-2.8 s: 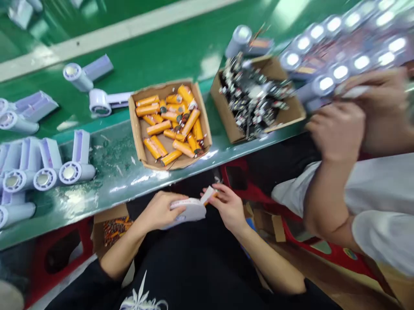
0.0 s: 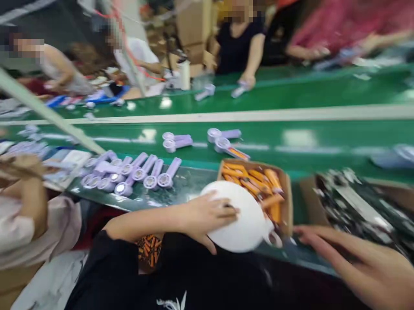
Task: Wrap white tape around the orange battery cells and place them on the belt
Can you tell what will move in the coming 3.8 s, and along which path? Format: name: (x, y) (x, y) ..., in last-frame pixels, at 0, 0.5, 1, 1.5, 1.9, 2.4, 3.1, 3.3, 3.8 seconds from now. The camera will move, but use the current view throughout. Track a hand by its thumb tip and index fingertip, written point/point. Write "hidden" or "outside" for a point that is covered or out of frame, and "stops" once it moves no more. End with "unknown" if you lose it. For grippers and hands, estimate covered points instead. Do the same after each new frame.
white tape roll: (234, 215) (215, 207) (176, 185) (191, 198) (200, 206) (218, 248) (223, 223) stops
orange battery cell: hidden hidden (241, 222) (259, 205) (247, 213) (288, 207) outside (388, 127) (284, 124)
lavender fan housing: (222, 135) (222, 135) (222, 135) (222, 135) (222, 135) (222, 135) (261, 134) (265, 133) (265, 136)
left hand: (220, 244)/(241, 215) (206, 230)/(220, 210) (187, 220)/(175, 191) (192, 225)/(192, 204) (192, 226)/(203, 215) (220, 277)/(222, 254) (262, 138)/(253, 134) (249, 140)/(253, 136) (262, 138)/(260, 138)
right hand: (299, 236)/(292, 234) (273, 253)/(270, 253) (244, 227)/(236, 219) (256, 215)/(245, 189) (250, 218)/(244, 213) (292, 204)/(289, 194) (400, 219)/outside (365, 140)/(387, 118) (281, 127)/(281, 119)

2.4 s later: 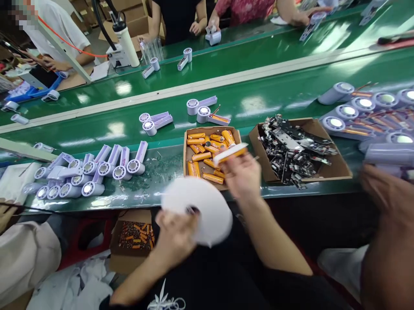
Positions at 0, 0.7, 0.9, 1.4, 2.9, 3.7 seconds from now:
white tape roll: (196, 211) (195, 190) (195, 190) (195, 190) (195, 190) (183, 187)
orange battery cell: (231, 155) (295, 146) (278, 89) (225, 96) hidden (256, 102)
lavender fan housing: (200, 105) (211, 99) (214, 97) (214, 99) hidden (212, 113)
left hand: (198, 232)/(195, 214) (212, 106)/(205, 105) (203, 112)/(206, 107) (213, 107)/(212, 107) (225, 108)/(225, 108) (167, 199)/(181, 190)
right hand: (233, 152)/(232, 146) (290, 137)/(307, 116) (267, 83)/(277, 62) (224, 93)/(222, 85) unknown

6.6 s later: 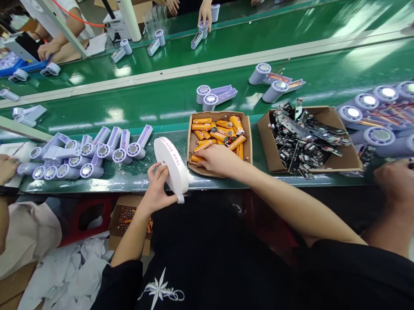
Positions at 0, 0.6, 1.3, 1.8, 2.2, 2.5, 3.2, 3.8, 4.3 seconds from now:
white tape roll: (171, 165) (170, 160) (166, 155) stops
orange battery cell: (198, 159) (199, 155) (218, 167) (244, 153) (226, 160) (214, 155) (205, 166) (211, 174) (209, 171)
left hand: (179, 192)/(173, 170) (180, 183)/(171, 163) (209, 142)/(213, 142) (235, 167)/(228, 146) (229, 172)/(226, 159) (210, 164)/(211, 151) (208, 171)/(214, 166) (213, 189)/(218, 173) (208, 183)/(206, 157)
right hand: (198, 162)/(199, 161) (200, 156)/(198, 155) (221, 163)/(216, 155) (243, 162)/(241, 133) (225, 181)/(231, 141) (217, 167)/(240, 138) (228, 162)/(227, 164) (240, 174)/(240, 173) (222, 183)/(217, 157)

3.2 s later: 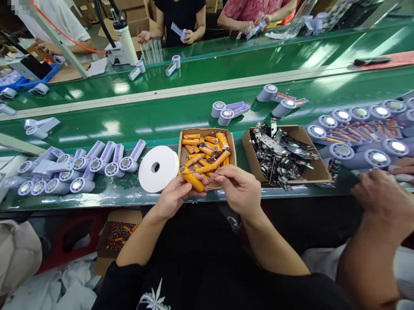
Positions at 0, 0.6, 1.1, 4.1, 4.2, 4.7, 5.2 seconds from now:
orange battery cell: (192, 179) (198, 187) (196, 184) (252, 224) (248, 220) (215, 224) (217, 154)
lavender fan housing: (224, 108) (224, 108) (224, 108) (262, 91) (226, 87) (158, 138) (169, 125)
lavender fan housing: (232, 114) (232, 114) (232, 114) (265, 97) (226, 96) (150, 154) (150, 154)
left hand: (194, 185)/(202, 179) (198, 202)/(205, 186) (195, 196)/(194, 171) (243, 115)/(249, 102) (215, 115)/(216, 99) (160, 152)/(160, 137) (168, 132)/(171, 131)
right hand: (212, 176)/(211, 178) (224, 187)/(220, 186) (207, 195)/(204, 171) (255, 221)/(250, 212) (252, 220)/(247, 209) (214, 225)/(214, 206) (208, 160)/(214, 145)

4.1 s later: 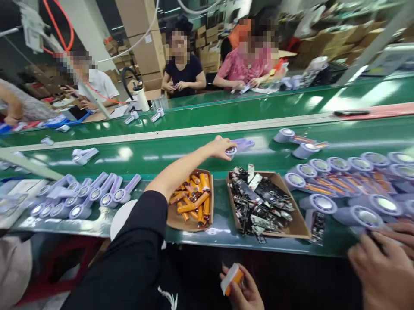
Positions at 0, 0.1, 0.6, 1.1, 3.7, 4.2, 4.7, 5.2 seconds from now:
white tape roll: (123, 220) (123, 220) (123, 220) (123, 220) hidden (144, 212) (147, 205) (181, 209)
orange battery cell: (232, 280) (228, 274) (182, 277) (182, 198) (181, 155) stops
orange battery cell: hidden hidden hidden hidden (167, 202) (163, 207) (176, 209) (284, 225)
lavender fan housing: (235, 143) (204, 140) (149, 176) (165, 163) (178, 157) stops
lavender fan housing: (238, 148) (204, 146) (140, 190) stops
left hand: (225, 159)/(231, 148) (199, 159)/(202, 145) (148, 188)/(152, 174) (162, 168)/(165, 166) unknown
right hand: (233, 277)/(234, 264) (230, 274)/(232, 260) (184, 274)/(190, 251) (179, 204)/(187, 190) (167, 209)/(171, 207) (157, 221)/(169, 200) (170, 219)/(184, 198) (308, 229)/(306, 218)

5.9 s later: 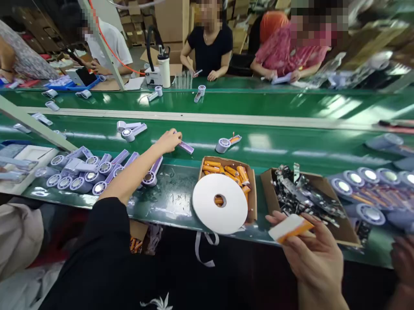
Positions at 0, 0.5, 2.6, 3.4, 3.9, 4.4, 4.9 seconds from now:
white tape roll: (220, 202) (220, 202) hidden (178, 186) (184, 187) (196, 218) (209, 199)
orange battery cell: (291, 228) (192, 145) (217, 155) stops
orange battery cell: hidden hidden hidden (223, 192) (221, 203) (263, 201) (282, 214)
lavender fan housing: (182, 145) (180, 148) (210, 151) stops
left hand: (171, 149)/(176, 149) (184, 143)/(184, 143) unknown
right hand: (286, 233)/(296, 217) (198, 148)/(200, 143) (198, 255)/(197, 246) (225, 198)/(218, 189) (219, 210)/(213, 200) (261, 201)/(263, 196) (275, 214)/(294, 208)

